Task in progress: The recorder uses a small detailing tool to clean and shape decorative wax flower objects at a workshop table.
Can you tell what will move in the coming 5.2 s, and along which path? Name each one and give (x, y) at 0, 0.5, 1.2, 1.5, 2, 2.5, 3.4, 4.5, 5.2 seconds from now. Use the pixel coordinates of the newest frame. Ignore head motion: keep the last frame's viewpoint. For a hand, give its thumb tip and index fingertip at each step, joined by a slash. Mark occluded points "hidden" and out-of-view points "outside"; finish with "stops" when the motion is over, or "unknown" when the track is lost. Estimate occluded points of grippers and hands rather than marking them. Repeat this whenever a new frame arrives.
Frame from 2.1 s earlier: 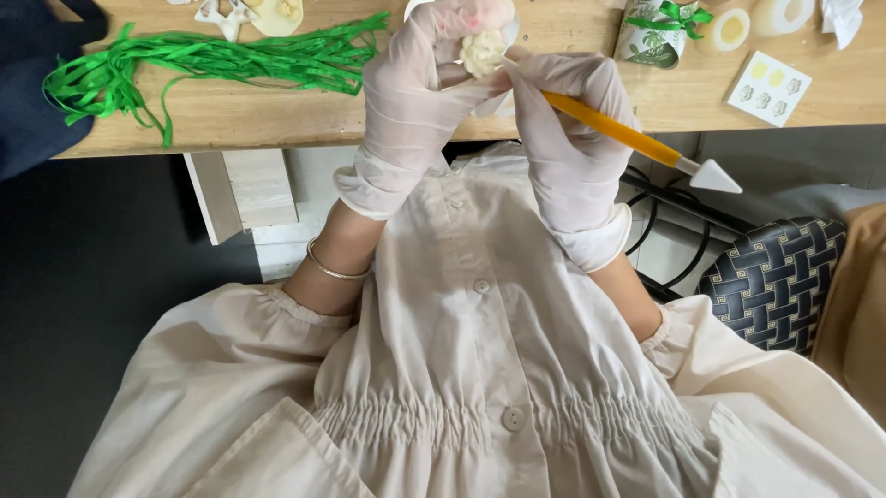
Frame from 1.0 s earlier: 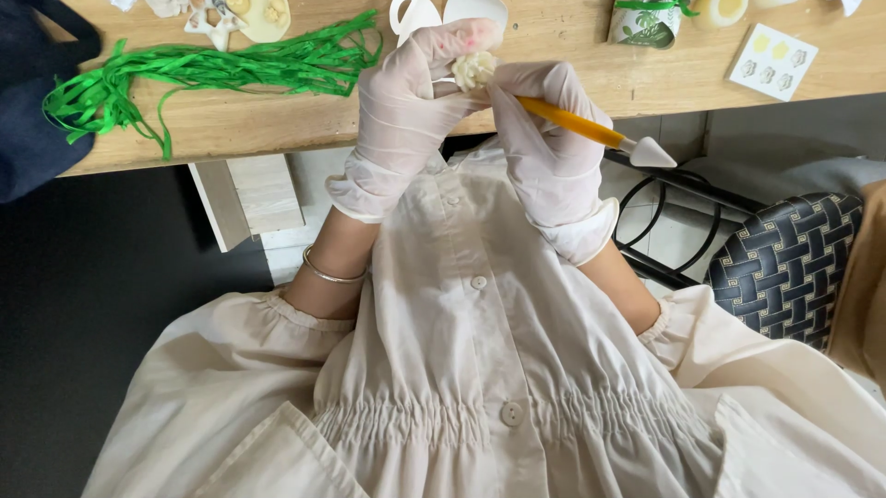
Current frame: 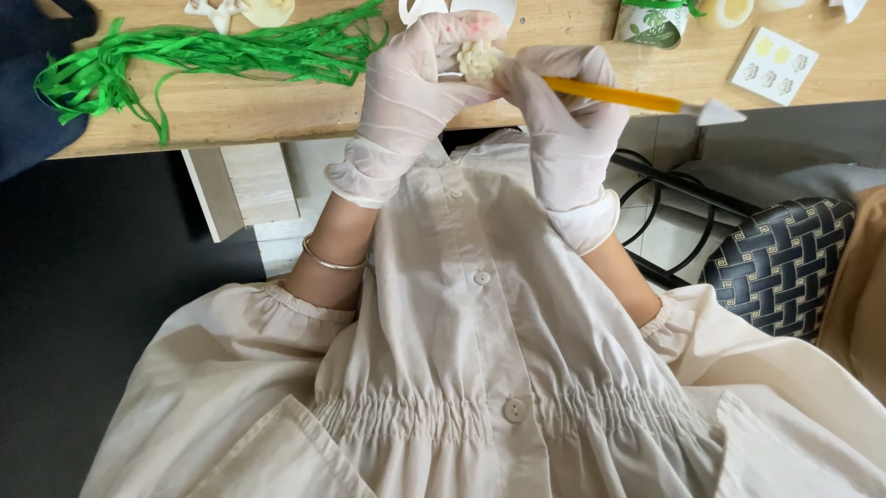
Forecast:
orange detailing tool with white tips: (616, 95) (612, 71) (598, 62) (606, 55) (645, 50) (590, 100) (564, 136) stops
left hand: (498, 87)/(484, 27) (490, 82)/(471, 30) (489, 79)/(478, 33) (491, 76)/(479, 32) (452, 64)/(460, 19) (488, 74)/(473, 21) (492, 71)/(475, 15) (496, 70)/(480, 20) (495, 76)/(485, 23)
right hand: (511, 71)/(528, 67) (512, 67)/(528, 69) (515, 66)/(521, 66) (514, 62)/(522, 66) (553, 53)/(565, 52) (511, 74)/(526, 68) (498, 88)/(511, 82) (499, 88)/(514, 86) (499, 93)/(512, 91)

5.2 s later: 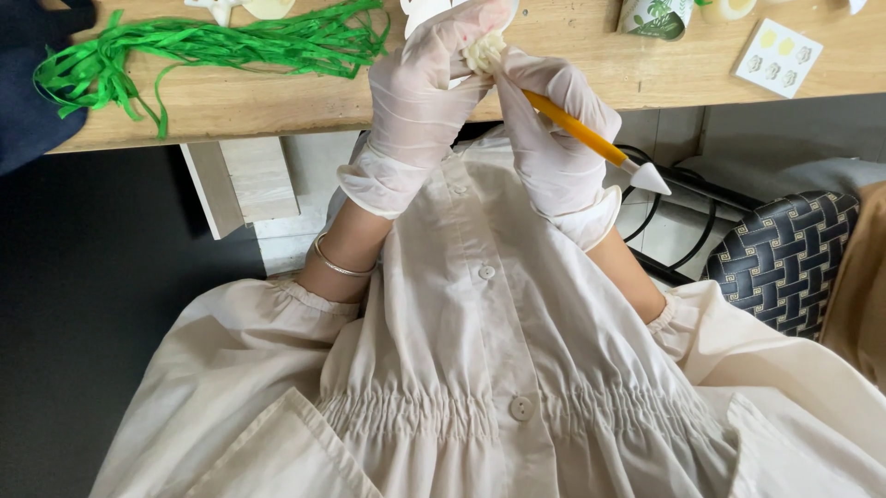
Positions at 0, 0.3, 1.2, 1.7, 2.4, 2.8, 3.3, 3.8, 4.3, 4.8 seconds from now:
cream wax flower: (485, 53) (486, 51) (484, 53) (495, 51) (458, 39) (441, 34) (461, 25) (485, 28) stops
orange detailing tool with white tips: (573, 126) (583, 124) (583, 124) (641, 86) (553, 34) (495, 64) (603, 65) (615, 72) (612, 78) (611, 82)
left hand: (498, 66)/(489, 11) (500, 62)/(489, 13) (502, 68)/(491, 12) (504, 75)/(490, 22) (444, 45)/(444, 28) (450, 54)/(433, 18) (485, 49)/outside (501, 49)/outside (506, 47)/outside (509, 49)/outside
right hand: (503, 83)/(517, 82) (506, 80)/(517, 73) (504, 81)/(515, 76) (543, 55)/(553, 58) (502, 38)/(506, 36) (484, 58)/(480, 51) (511, 50)/(527, 44) (516, 54)/(536, 50) (513, 54)/(527, 45) (521, 60)/(539, 57)

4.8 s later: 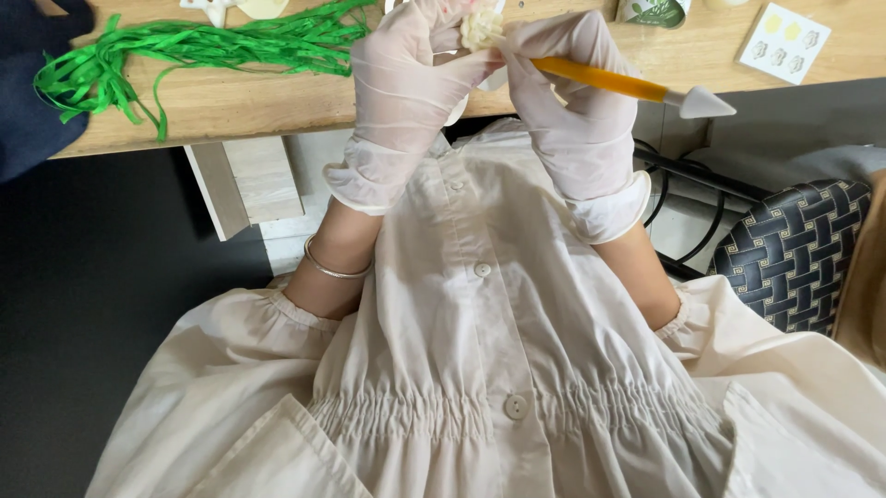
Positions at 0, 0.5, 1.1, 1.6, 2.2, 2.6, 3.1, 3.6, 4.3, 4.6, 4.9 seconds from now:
cream wax flower: (480, 29) (481, 35) (485, 38) (482, 38) (457, 47) (440, 62) (447, 33) (461, 47) (469, 52) stops
orange detailing tool with white tips: (601, 77) (597, 84) (599, 86) (591, 82) (622, 21) (485, 66) (561, 82) (549, 98) (575, 89) (574, 88) (571, 99)
left hand: (499, 46)/outside (499, 55)/outside (502, 57)/(478, 2) (500, 55)/(479, 1) (480, 63)/(457, 25) (449, 87)/(437, 51) (474, 48)/outside (477, 62)/(448, 3) (486, 71)/(465, 21) (492, 71)/(467, 20) (497, 66)/(470, 16)
right hand: (510, 57)/(527, 54) (507, 67)/(521, 68) (511, 64)/(524, 58) (511, 64)/(524, 58) (534, 11)/(541, 7) (481, 69)/(476, 60) (490, 64)/(499, 55) (488, 75)/(496, 68) (502, 79)/(518, 77) (499, 81)/(504, 77) (500, 76)/(506, 70)

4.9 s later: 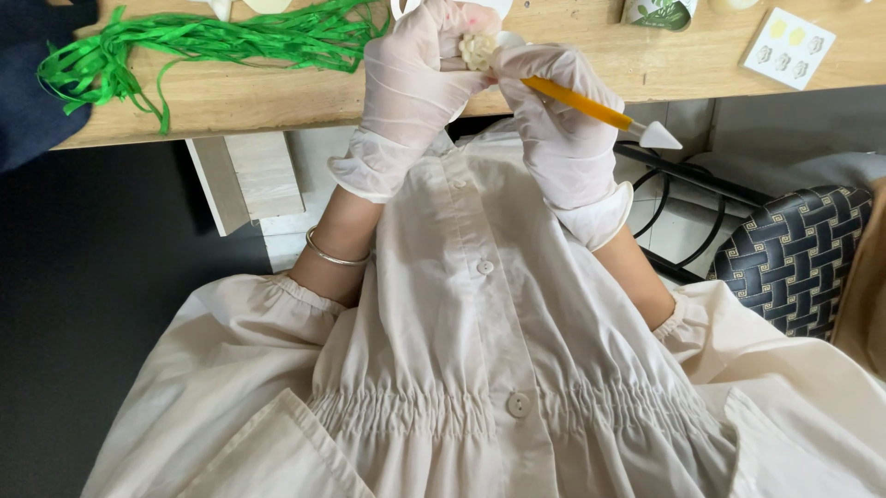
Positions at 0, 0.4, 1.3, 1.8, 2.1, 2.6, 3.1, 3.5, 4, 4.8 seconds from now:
cream wax flower: (478, 51) (476, 53) (483, 53) (485, 54) (483, 55) (480, 46) (460, 39) (448, 35) (480, 27) (485, 37)
orange detailing tool with white tips: (577, 101) (578, 97) (584, 97) (589, 103) (591, 103) (598, 94) (575, 36) (563, 60) (623, 20) (623, 23)
left hand: (503, 67)/(477, 16) (494, 70)/(472, 21) (503, 64)/(479, 23) (505, 73)/(475, 24) (504, 73)/(480, 24) (504, 64)/(472, 18) (442, 49)/(440, 16) (456, 59)/(447, 8) (486, 58)/outside (495, 69)/outside
right hand: (506, 78)/(512, 72) (508, 83)/(509, 73) (512, 84)/(516, 72) (514, 85)/(519, 76) (514, 86)/(516, 76) (517, 76)/(527, 62) (517, 44)/(530, 35) (514, 51)/(520, 45) (540, 24)/(546, 17) (538, 27)/(545, 37)

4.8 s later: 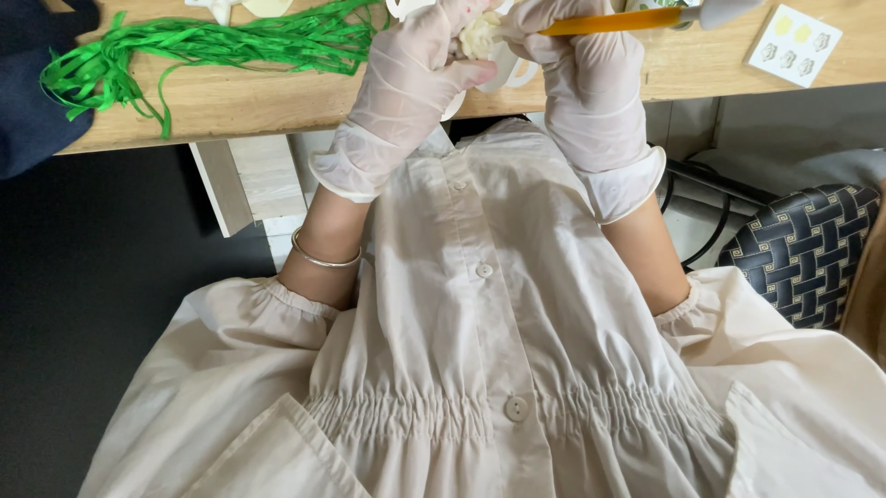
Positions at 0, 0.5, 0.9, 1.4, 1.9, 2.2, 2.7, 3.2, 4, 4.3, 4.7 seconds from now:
cream wax flower: (480, 37) (486, 54) (489, 53) (467, 48) (451, 43) (470, 13) (480, 28) (487, 37) (499, 45) stops
orange detailing tool with white tips: (616, 22) (611, 29) (616, 31) (521, 21) (577, 25) (624, 85) (612, 90) (601, 96) (606, 115) (605, 117) (608, 124)
left hand: (491, 70)/outside (483, 78)/outside (492, 79)/outside (467, 69)/(432, 59) (471, 70)/(450, 38) (501, 39)/(484, 2) (515, 50)/(481, 45) (517, 58)/(496, 12) (521, 60)/outside stops
right hand: (531, 27)/(539, 37) (538, 27)/(540, 47) (553, 26)/(542, 52) (498, 32)/(501, 24) (509, 26)/(514, 20) (524, 55)/(535, 56) (523, 54)/(532, 44) (515, 57)/(527, 45) (522, 68)/(535, 60) (528, 68)/(538, 59) (530, 71)/(540, 63)

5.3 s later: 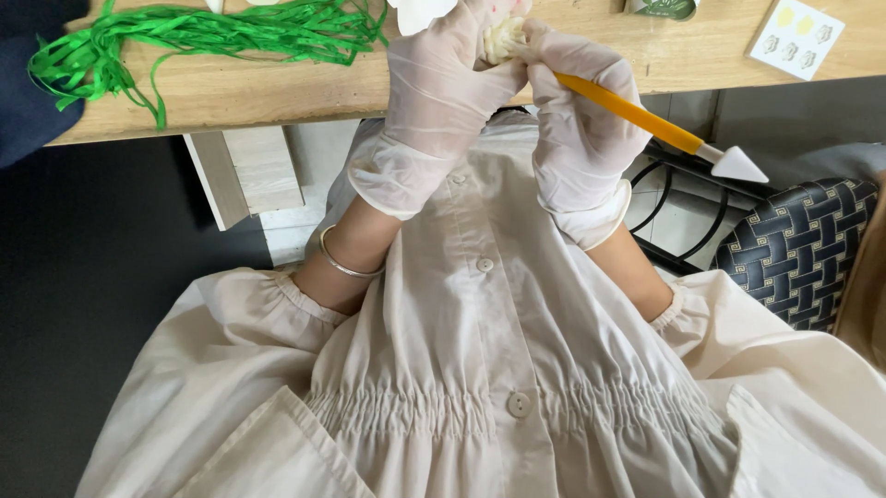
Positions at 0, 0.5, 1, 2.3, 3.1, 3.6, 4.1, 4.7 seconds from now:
cream wax flower: (504, 40) (497, 43) (496, 45) (501, 20) (509, 24) (509, 35) (506, 47) (510, 51)
orange detailing tool with white tips: (626, 109) (606, 109) (617, 100) (706, 71) (657, 62) (646, 62) (638, 67) (667, 53)
left hand: (528, 51)/outside (522, 55)/outside (524, 55)/outside (517, 58)/(445, 46) (531, 52)/(509, 6) (530, 64)/(505, 16) (527, 82)/(521, 4) (530, 83)/(533, 15)
right hand: (540, 70)/(555, 51) (532, 59)/(538, 59) (538, 63)/(545, 60) (569, 45)/(594, 27) (545, 37)/(563, 48) (547, 38)/(557, 55) (545, 52)/(550, 50) (550, 59)/(563, 54)

